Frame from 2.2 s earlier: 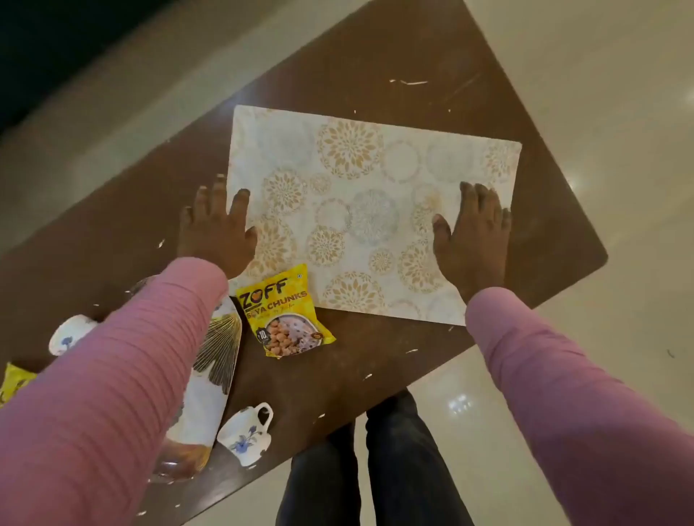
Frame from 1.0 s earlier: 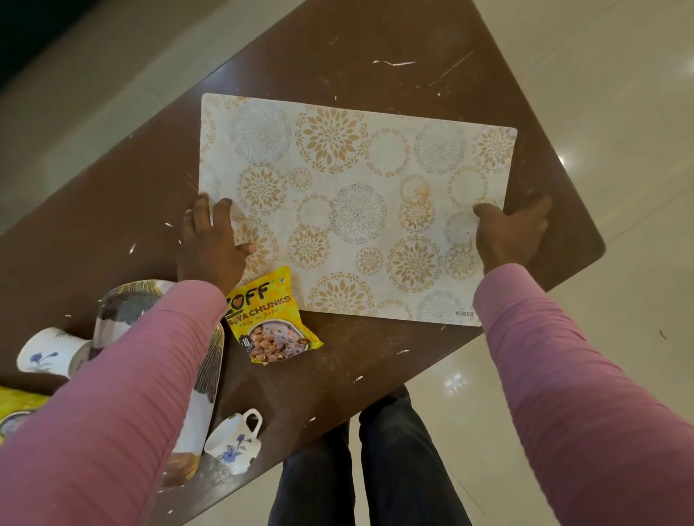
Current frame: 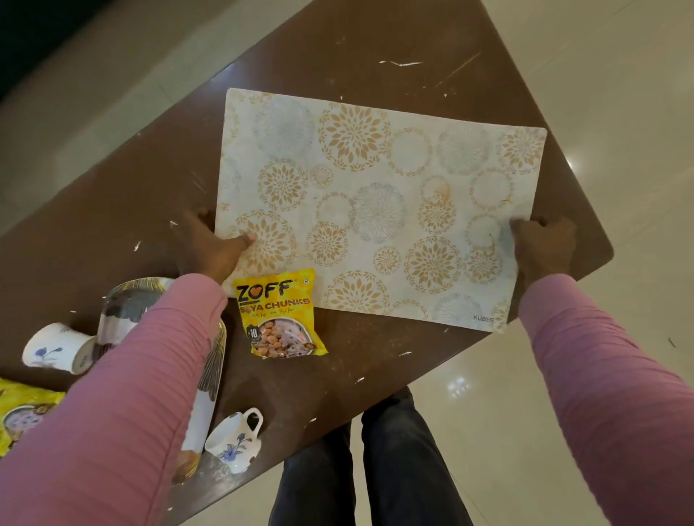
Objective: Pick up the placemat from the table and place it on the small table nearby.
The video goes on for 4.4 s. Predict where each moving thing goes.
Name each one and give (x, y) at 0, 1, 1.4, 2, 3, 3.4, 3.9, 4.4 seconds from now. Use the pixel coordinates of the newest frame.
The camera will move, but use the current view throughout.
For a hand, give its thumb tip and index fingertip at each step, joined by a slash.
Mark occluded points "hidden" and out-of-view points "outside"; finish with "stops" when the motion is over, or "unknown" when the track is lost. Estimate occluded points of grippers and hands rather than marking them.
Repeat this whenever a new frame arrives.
patterned placemat: (375, 210) (333, 165) (245, 317) outside outside outside outside outside
left hand: (257, 232)/(208, 218) (104, 211)/(111, 203) outside outside outside outside outside outside
right hand: (515, 219)/(511, 220) (582, 143)/(586, 123) (600, 263)/(598, 232) outside outside outside outside outside

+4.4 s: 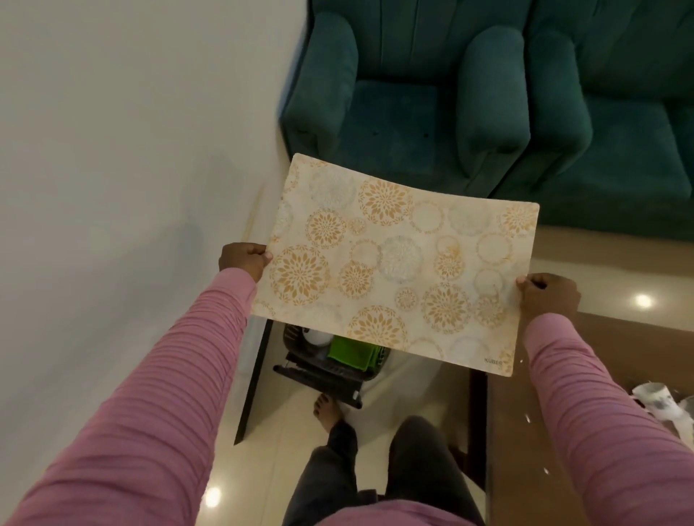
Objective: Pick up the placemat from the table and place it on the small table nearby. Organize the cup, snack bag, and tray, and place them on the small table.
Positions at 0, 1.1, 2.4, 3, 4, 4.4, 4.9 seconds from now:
patterned placemat: (396, 261) (371, 259) (369, 264) stops
left hand: (271, 254)/(265, 248) (298, 250)/(297, 248) (340, 249)/(335, 240) (363, 307)/(357, 278) (550, 463)/(530, 411) outside/(632, 525) outside
right hand: (520, 280)/(523, 280) (438, 272)/(440, 274) (402, 258)/(417, 255) (399, 322)/(420, 299) (590, 452)/(605, 412) outside outside

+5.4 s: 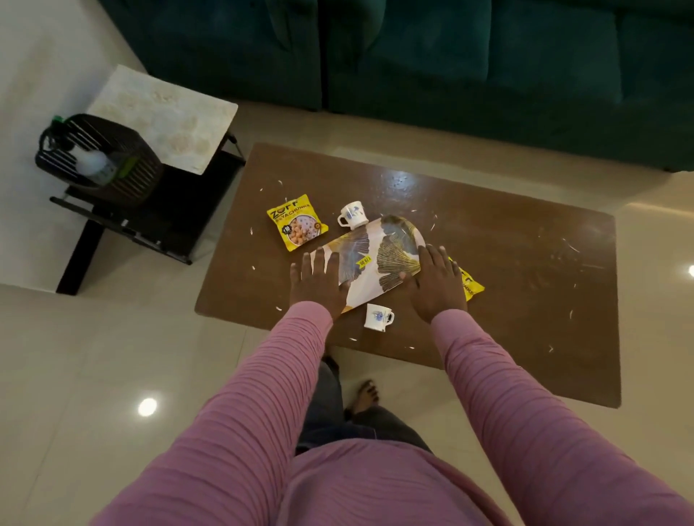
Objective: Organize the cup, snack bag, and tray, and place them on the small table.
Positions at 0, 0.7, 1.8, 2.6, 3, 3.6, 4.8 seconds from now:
leaf-patterned tray: (365, 262) (365, 262) (389, 260) stops
white floral cup: (354, 215) (354, 215) (354, 215) (363, 210) (368, 207) (393, 238) (390, 246)
white floral cup: (378, 318) (378, 318) (378, 318) (384, 331) (393, 330) (389, 298) (385, 309)
left hand: (345, 279)/(333, 249) (324, 278)/(316, 257) (332, 247)/(324, 240) (391, 320)/(368, 306) (394, 310)/(377, 292) (391, 283)/(379, 260) unknown
right hand: (405, 271)/(423, 246) (402, 236)/(410, 222) (446, 265)/(452, 268) unknown

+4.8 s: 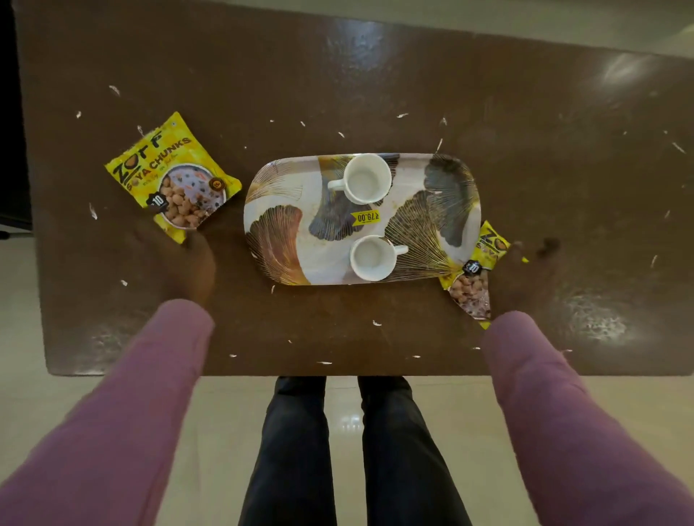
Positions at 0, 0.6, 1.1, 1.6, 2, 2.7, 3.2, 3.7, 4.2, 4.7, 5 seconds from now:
leaf-patterned tray: (362, 219) (362, 219) (362, 219) (362, 219) (362, 219) (359, 237) (348, 284) (275, 396) (8, 437) outside outside
yellow snack bag: (173, 177) (229, 198) (277, 216) (299, 222) (299, 222) outside stops
yellow snack bag: (480, 273) (486, 249) (493, 220) (429, 221) (430, 219) (249, 132) stops

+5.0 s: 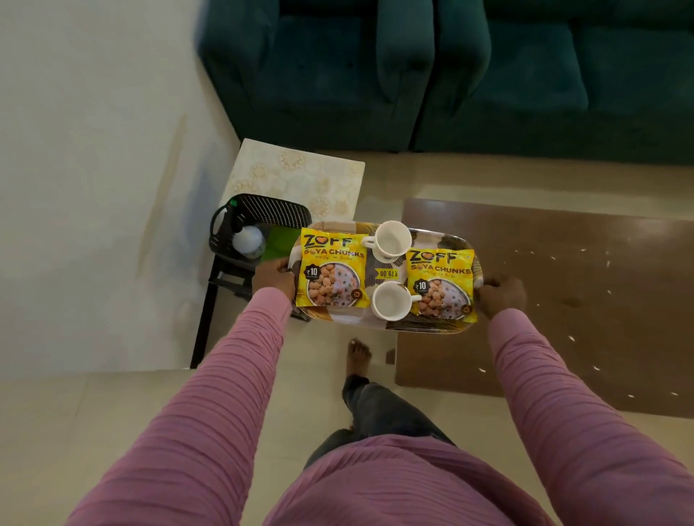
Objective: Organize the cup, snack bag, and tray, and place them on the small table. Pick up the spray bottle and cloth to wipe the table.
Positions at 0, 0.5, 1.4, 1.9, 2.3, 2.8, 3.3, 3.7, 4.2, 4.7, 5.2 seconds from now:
leaf-patterned tray: (386, 277) (345, 235) (300, 180) (299, 191) (299, 205) (301, 213) (299, 206) (304, 198) stops
green cloth: (282, 241) (282, 241) (282, 241) (282, 241) (282, 241) (282, 241) (282, 241) (282, 241) (282, 254) (283, 256) (298, 217)
left hand: (286, 276)/(298, 264) (246, 229)/(255, 223) (209, 139)/(214, 140) (230, 166)/(235, 167) (236, 178)/(240, 175) (238, 183)/(241, 182) (234, 171)/(236, 165) (220, 216)/(229, 204) (249, 233)/(242, 203) (250, 222)/(248, 208) (257, 211)/(254, 196)
right hand: (479, 283)/(478, 286) (425, 224)/(426, 226) (349, 173)/(353, 176) (337, 182)/(336, 184) (337, 198)/(334, 197) (337, 201)/(338, 203) (327, 187)/(333, 185) (271, 214)/(268, 211) (269, 233)/(261, 222) (269, 244)/(276, 241) (295, 206)/(295, 202)

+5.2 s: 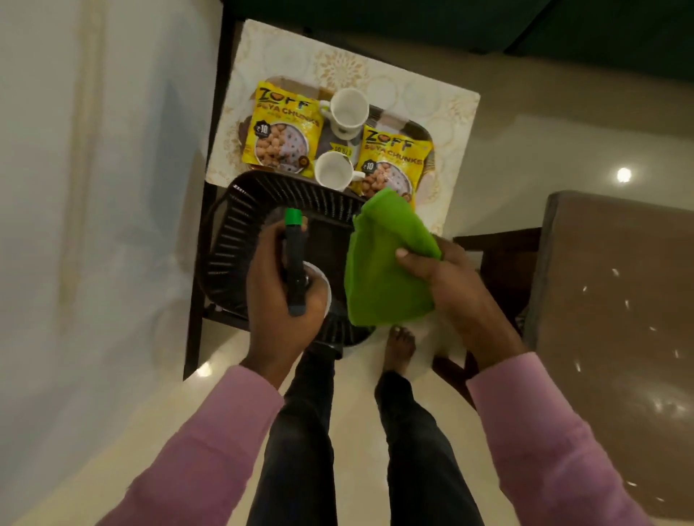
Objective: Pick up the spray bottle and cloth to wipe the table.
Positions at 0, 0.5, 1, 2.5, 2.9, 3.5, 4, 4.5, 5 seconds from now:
white spray bottle with green nozzle: (300, 282) (486, 398) (564, 478) (645, 399) (663, 432) (645, 459) (645, 461) (640, 520) outside
green cloth: (388, 262) (611, 300) (648, 368) (646, 192) (586, 205) (576, 225) (549, 286) (539, 347) (531, 389)
left hand: (313, 269)/(301, 227) (527, 407)/(525, 360) (619, 502)/(625, 469) (665, 359)/(675, 369) (686, 409)/(661, 409) (646, 435)/(633, 434) (643, 427)/(649, 444) (630, 501)/(631, 505) outside
right hand: (394, 252)/(392, 237) (648, 329)/(639, 305) (669, 407)/(668, 377) (649, 222)/(638, 199) (595, 256)/(588, 222) (579, 274)/(575, 238) (577, 334)/(555, 313) (589, 390)/(559, 384) (585, 433)/(554, 430)

